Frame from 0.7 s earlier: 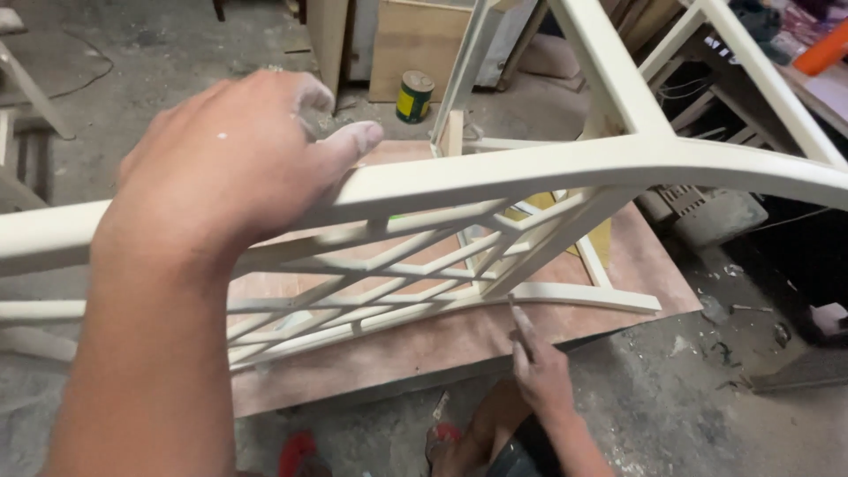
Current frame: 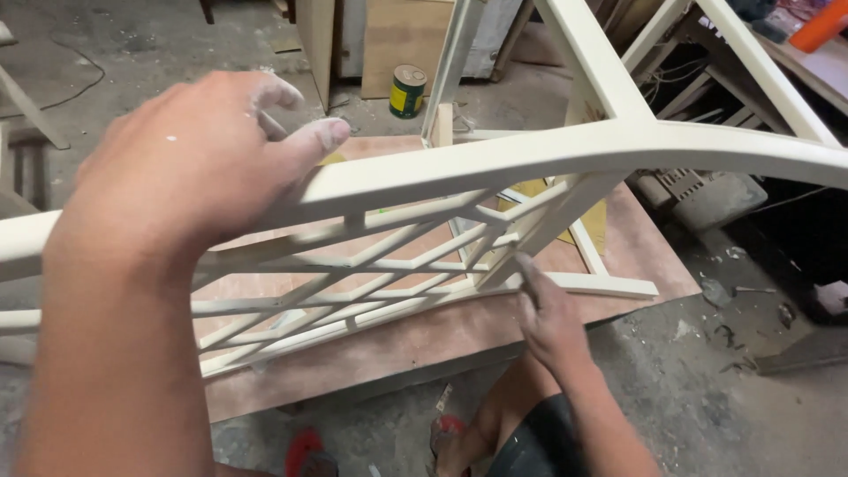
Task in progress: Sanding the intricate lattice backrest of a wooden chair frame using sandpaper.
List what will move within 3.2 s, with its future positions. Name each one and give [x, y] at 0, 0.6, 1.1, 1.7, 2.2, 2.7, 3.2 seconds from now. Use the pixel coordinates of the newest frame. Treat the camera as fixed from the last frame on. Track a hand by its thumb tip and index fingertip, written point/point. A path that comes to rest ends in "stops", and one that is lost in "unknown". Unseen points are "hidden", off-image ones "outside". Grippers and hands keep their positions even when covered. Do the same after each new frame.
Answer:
small folded piece of sandpaper: [527, 289] [467, 309] [426, 321] [437, 313] [442, 307] [408, 319] [407, 323]
left hand: [337, 131]/[293, 130] [333, 126]/[290, 123] [314, 130]/[285, 116] [328, 132]/[294, 121] [334, 130]/[298, 132] [336, 135]/[299, 135] [340, 139]/[296, 164]
right hand: [528, 300]/[520, 252] [461, 308]/[456, 288] [423, 314]/[430, 293] [430, 307]/[447, 293] [436, 302]/[452, 292] [404, 318]/[424, 298] [403, 320]/[423, 296]

